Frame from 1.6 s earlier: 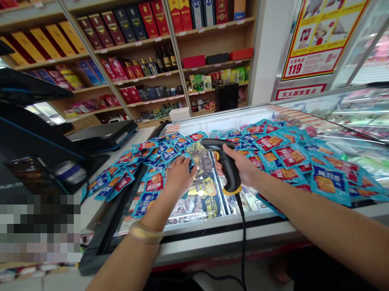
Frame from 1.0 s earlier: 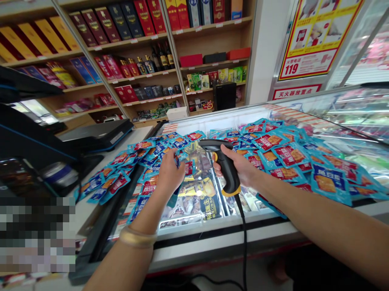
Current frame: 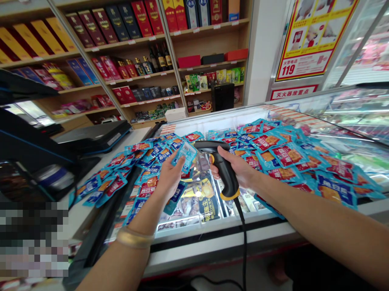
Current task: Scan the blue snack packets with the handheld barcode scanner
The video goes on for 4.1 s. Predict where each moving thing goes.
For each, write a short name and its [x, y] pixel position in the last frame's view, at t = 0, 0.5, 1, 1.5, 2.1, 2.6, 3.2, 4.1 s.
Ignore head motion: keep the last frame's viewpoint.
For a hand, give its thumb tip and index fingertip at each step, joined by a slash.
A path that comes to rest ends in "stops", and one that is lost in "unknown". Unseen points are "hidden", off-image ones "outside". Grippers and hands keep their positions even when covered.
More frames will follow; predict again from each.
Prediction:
black and yellow barcode scanner: [224, 168] [236, 146] [319, 135] [317, 135] [222, 158] [224, 162] [225, 164] [223, 170]
blue snack packet: [187, 156] [195, 147] [269, 133] [267, 138] hidden hidden hidden hidden
blue snack packet: [134, 212] [134, 212] [134, 212] [134, 212] [160, 182] [176, 164] [176, 159] [177, 152]
left hand: [189, 154]/[184, 148] [197, 152]/[196, 142] [276, 139]/[269, 123] [245, 140]/[239, 125] [176, 200]/[169, 178] [189, 168]/[186, 162] unknown
right hand: [215, 145]/[213, 162] [232, 122]/[224, 140] [324, 111]/[309, 129] [323, 111]/[304, 130] [216, 136]/[213, 152] [218, 143]/[214, 158] [217, 143]/[214, 158] [213, 147]/[209, 164]

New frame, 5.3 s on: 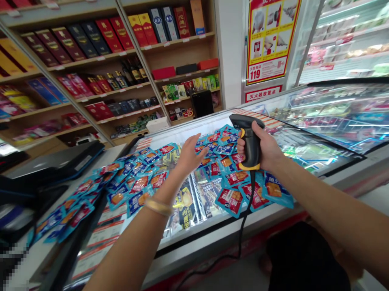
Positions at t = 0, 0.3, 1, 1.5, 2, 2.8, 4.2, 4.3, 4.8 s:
black and yellow barcode scanner: [250, 141] [199, 156] [187, 177] [186, 187] [186, 182] [239, 141] [189, 173] [189, 174] [186, 183]
blue snack packet: hidden hidden [143, 174] [148, 171] [156, 174] [202, 144] hidden hidden hidden
blue snack packet with red label: [159, 180] [159, 180] [159, 180] [159, 180] [159, 180] [159, 180] [157, 182] [157, 183] [140, 173]
left hand: [206, 148]/[202, 135] [159, 167]/[153, 156] [148, 173]/[139, 163] [138, 166]/[146, 163] [152, 165]/[158, 166] [208, 143]/[208, 135] [168, 189]/[166, 172] [168, 186]/[166, 170] [133, 164]/[149, 162]
right hand: [250, 120]/[243, 136] [194, 134]/[192, 150] [178, 157]/[179, 172] [172, 167]/[173, 183] [175, 162]/[176, 177] [238, 120]/[231, 137] [181, 154]/[181, 169] [182, 155]/[182, 170] [175, 165]/[176, 180]

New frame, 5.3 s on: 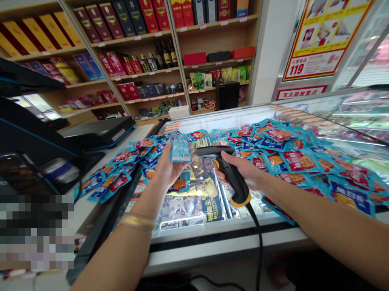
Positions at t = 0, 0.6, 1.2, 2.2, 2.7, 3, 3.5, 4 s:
black and yellow barcode scanner: [232, 174] [247, 155] [345, 160] [243, 148] [236, 162] [234, 166] [234, 166] [248, 147]
blue snack packet with red label: [181, 150] [204, 143] [254, 148] hidden hidden hidden hidden hidden
blue snack packet: [180, 184] [180, 184] [180, 184] [177, 179] [191, 148] [194, 149] [196, 149] [206, 138]
left hand: [170, 141]/[184, 141] [212, 146]/[208, 138] [268, 157]/[256, 140] [186, 187]/[186, 170] [182, 144]/[197, 145] [187, 143]/[199, 148] [190, 143]/[200, 149] [202, 134]/[207, 135]
right hand: [221, 152]/[217, 170] [246, 133]/[235, 149] [354, 138]/[328, 151] [241, 125]/[232, 144] [230, 142]/[224, 158] [227, 146]/[219, 162] [229, 146]/[220, 159] [249, 126]/[239, 142]

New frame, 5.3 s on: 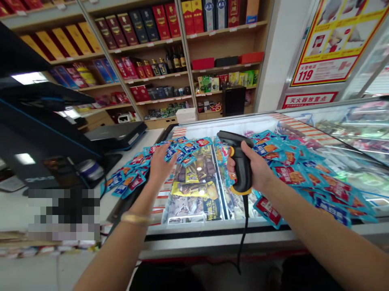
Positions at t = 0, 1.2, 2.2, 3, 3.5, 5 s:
black and yellow barcode scanner: [241, 161] [217, 178] [216, 178] [215, 184] [266, 160] [298, 150]
blue snack packet: hidden [162, 172] [179, 158] [178, 161] [215, 146] hidden
left hand: [175, 153]/[172, 145] [170, 174]/[166, 165] [182, 160]/[177, 154] [181, 160]/[181, 157] [215, 149]/[220, 142] [243, 173]/[240, 146]
right hand: [241, 140]/[232, 154] [213, 161]/[209, 172] [212, 161]/[209, 173] [208, 167]/[205, 179] [268, 143]/[255, 154] [306, 132]/[290, 145]

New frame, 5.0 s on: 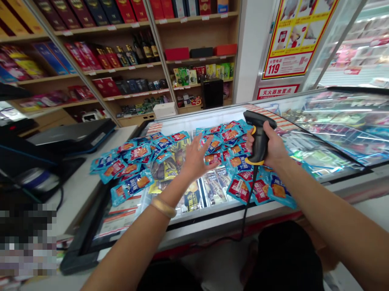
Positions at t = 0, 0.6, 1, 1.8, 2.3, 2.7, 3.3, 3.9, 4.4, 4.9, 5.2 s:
black and yellow barcode scanner: [259, 137] [203, 166] [206, 166] [204, 171] [224, 155] [255, 157] [225, 160] [199, 173] [199, 175] [197, 179] [197, 180]
blue snack packet: [139, 182] [142, 184] [144, 160] [175, 160] [190, 150] [229, 166] hidden hidden hidden hidden hidden
blue snack packet with red label: [120, 194] [120, 194] [120, 194] [120, 194] [120, 194] [120, 194] [120, 194] [137, 196] [157, 167] [160, 161] [159, 161]
left hand: [217, 164]/[212, 138] [149, 186]/[150, 173] [143, 151]/[154, 151] [174, 151]/[179, 153] [194, 154]/[193, 146] [234, 170]/[231, 155] [170, 174]/[166, 158] [138, 203]/[144, 185] [159, 162]/[163, 164] [162, 159]/[163, 159] [161, 160]/[161, 160]
right hand: [263, 119]/[253, 133] [198, 149]/[195, 160] [202, 149]/[199, 162] [198, 155]/[195, 167] [225, 140]/[217, 151] [259, 142]/[247, 151] [224, 143]/[217, 155] [193, 157]/[190, 169] [193, 158]/[191, 170] [189, 162]/[188, 175] [187, 163]/[188, 176]

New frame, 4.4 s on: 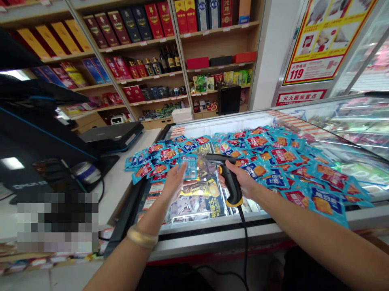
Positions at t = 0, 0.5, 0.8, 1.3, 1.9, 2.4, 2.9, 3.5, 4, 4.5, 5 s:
black and yellow barcode scanner: [230, 178] [228, 182] [229, 183] [230, 180] [293, 159] [290, 156] [228, 166] [228, 171] [226, 177] [224, 177] [262, 152]
blue snack packet with red label: [189, 167] [190, 162] [189, 162] [192, 160] [257, 161] hidden hidden hidden hidden hidden hidden
blue snack packet: hidden hidden hidden hidden hidden hidden [168, 157] [188, 158] [195, 160] [195, 161] [213, 148]
left hand: [190, 162]/[191, 165] [191, 160]/[190, 160] [190, 160]/[188, 161] [191, 160]/[191, 158] [261, 165]/[263, 152] [234, 160]/[231, 145] [176, 160]/[172, 149] [189, 155]/[188, 153] [196, 164]/[199, 158] [197, 165]/[198, 156] [215, 152]/[217, 140]
right hand: [224, 160]/[221, 172] [221, 164]/[218, 177] [220, 165]/[217, 178] [222, 162]/[218, 175] [296, 142]/[283, 153] [295, 137]/[280, 149] [225, 148]/[220, 160] [223, 155]/[216, 164] [219, 159]/[215, 171] [217, 160]/[214, 172] [264, 136]/[253, 147]

